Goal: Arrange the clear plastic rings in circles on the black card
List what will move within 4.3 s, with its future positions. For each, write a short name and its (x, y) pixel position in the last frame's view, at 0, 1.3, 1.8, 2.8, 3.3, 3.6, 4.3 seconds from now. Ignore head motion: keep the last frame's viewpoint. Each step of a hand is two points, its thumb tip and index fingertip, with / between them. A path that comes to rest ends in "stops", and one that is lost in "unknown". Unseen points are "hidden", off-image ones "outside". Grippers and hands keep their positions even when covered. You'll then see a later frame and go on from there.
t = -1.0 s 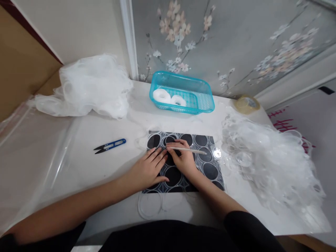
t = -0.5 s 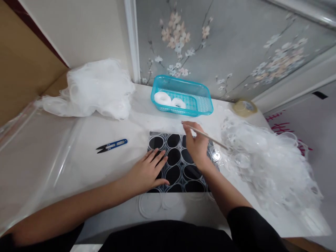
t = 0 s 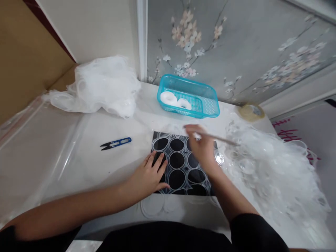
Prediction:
white flat stick: (215, 138) (220, 129) outside hidden hidden hidden hidden
small bunch of clear plastic rings: (178, 129) (182, 127) (262, 123) hidden hidden hidden hidden
left hand: (169, 186)/(166, 161) (170, 195)/(162, 159) (173, 174)/(158, 160) unknown
right hand: (190, 130)/(185, 130) (193, 123)/(188, 121) (267, 125)/(261, 121) unknown

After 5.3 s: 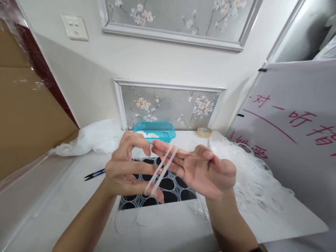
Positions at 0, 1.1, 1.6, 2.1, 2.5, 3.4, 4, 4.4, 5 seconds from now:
white flat stick: (209, 153) (177, 145) (99, 170) stops
blue-handled thread snips: (96, 174) (96, 174) (115, 170) (137, 166) (161, 162) (157, 169) (156, 166) (156, 166) (164, 155)
small bunch of clear plastic rings: (161, 171) (145, 161) (79, 175) (102, 172) (143, 177) (143, 170) (144, 168) stops
left hand: (166, 198)/(160, 175) (142, 157)/(144, 164) (78, 164)/(83, 170) (98, 168)/(105, 176) (137, 173)/(139, 180) (138, 166)/(136, 178) (137, 163)/(139, 174) (139, 164)/(139, 174) (139, 167)/(140, 174)
right hand: (214, 163)/(202, 166) (167, 168)/(163, 170) unknown

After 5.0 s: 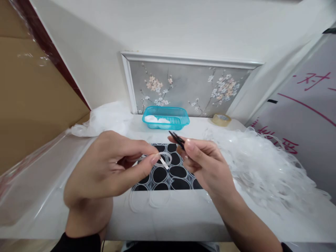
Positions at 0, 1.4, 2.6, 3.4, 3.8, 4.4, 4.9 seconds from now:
blue-handled thread snips: (180, 142) (186, 150) (179, 145) (182, 141) (182, 140) (182, 139) (192, 135)
small bunch of clear plastic rings: (163, 160) (165, 154) (167, 145) (171, 144) (172, 144) (173, 144) (166, 148)
left hand: (154, 157)/(155, 165) (163, 153)/(165, 159) (163, 142)/(166, 146) (169, 137)/(172, 145) (171, 137)/(172, 144) (170, 136)/(173, 143) (170, 135)/(174, 141)
right hand: (184, 143)/(169, 145) (177, 162)/(173, 158) (184, 142)/(185, 167) (188, 140)/(184, 165) (188, 138)/(180, 160) (188, 137)/(184, 161) (185, 138)/(173, 142)

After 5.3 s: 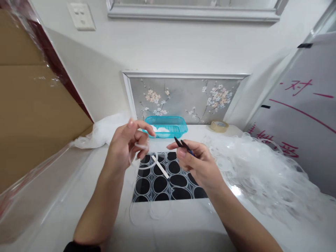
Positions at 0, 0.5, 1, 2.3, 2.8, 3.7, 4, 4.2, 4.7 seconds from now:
blue-handled thread snips: (185, 147) (136, 177) hidden (98, 176) stops
small bunch of clear plastic rings: (143, 156) (119, 142) (82, 141) (163, 151) (160, 155) (162, 148) (163, 148) (164, 137) (158, 130)
left hand: (137, 120)/(153, 137) (118, 140)/(111, 115) (100, 137)/(83, 106) (171, 160)/(165, 147) (167, 163)/(167, 170) (161, 161)/(157, 169) (162, 166)/(161, 173) (159, 147)/(159, 158) (151, 140)/(154, 147)
right hand: (177, 149)/(170, 149) (134, 180)/(135, 174) (105, 175)/(106, 171) (170, 157)/(154, 149) (163, 161)/(149, 152) (164, 164)/(154, 141) (164, 148)/(155, 137) (163, 140)/(160, 125) (157, 132)/(159, 115)

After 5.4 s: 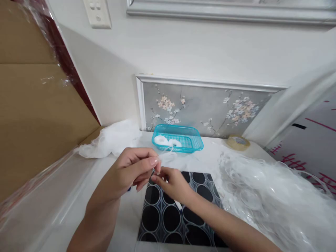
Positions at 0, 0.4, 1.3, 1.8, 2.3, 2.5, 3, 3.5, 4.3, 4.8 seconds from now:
blue-handled thread snips: (129, 188) (149, 186) (216, 179) (236, 185) (221, 192) (221, 194) (223, 196) (220, 197) (221, 186) (219, 200)
small bunch of clear plastic rings: (165, 153) (150, 176) (201, 184) (220, 184) (224, 194) (225, 196) (228, 199) (225, 200) (211, 191) (199, 197)
left hand: (157, 159)/(156, 175) (145, 163)/(143, 181) (201, 181)/(194, 197) (218, 176)/(214, 188) (228, 184)/(223, 196) (230, 187)/(226, 198) (233, 191)/(229, 202) (232, 191)/(225, 202) (211, 183)/(207, 196) (200, 190)/(195, 204)

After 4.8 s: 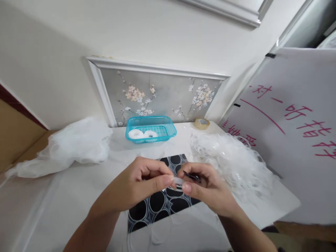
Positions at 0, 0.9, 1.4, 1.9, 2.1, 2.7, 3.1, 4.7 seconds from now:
blue-handled thread snips: (193, 177) (230, 168) (229, 168) (232, 165) (225, 171) (221, 171) (222, 172) hidden
small bunch of clear plastic rings: (177, 183) (215, 174) (214, 174) (215, 180) (216, 182) (217, 181) (217, 182) (149, 208)
left hand: (176, 178)/(174, 190) (204, 175)/(218, 175) (210, 172)/(211, 182) (210, 167)/(207, 180) (209, 170)/(209, 181) (211, 169)/(211, 180) (213, 169)/(212, 181) (153, 185)/(155, 195)
right hand: (179, 186)/(176, 182) (219, 178)/(219, 179) (218, 176)/(216, 177) (225, 169)/(218, 154) (222, 175)/(216, 160) (220, 178)/(217, 163) (220, 178)/(217, 162) unknown

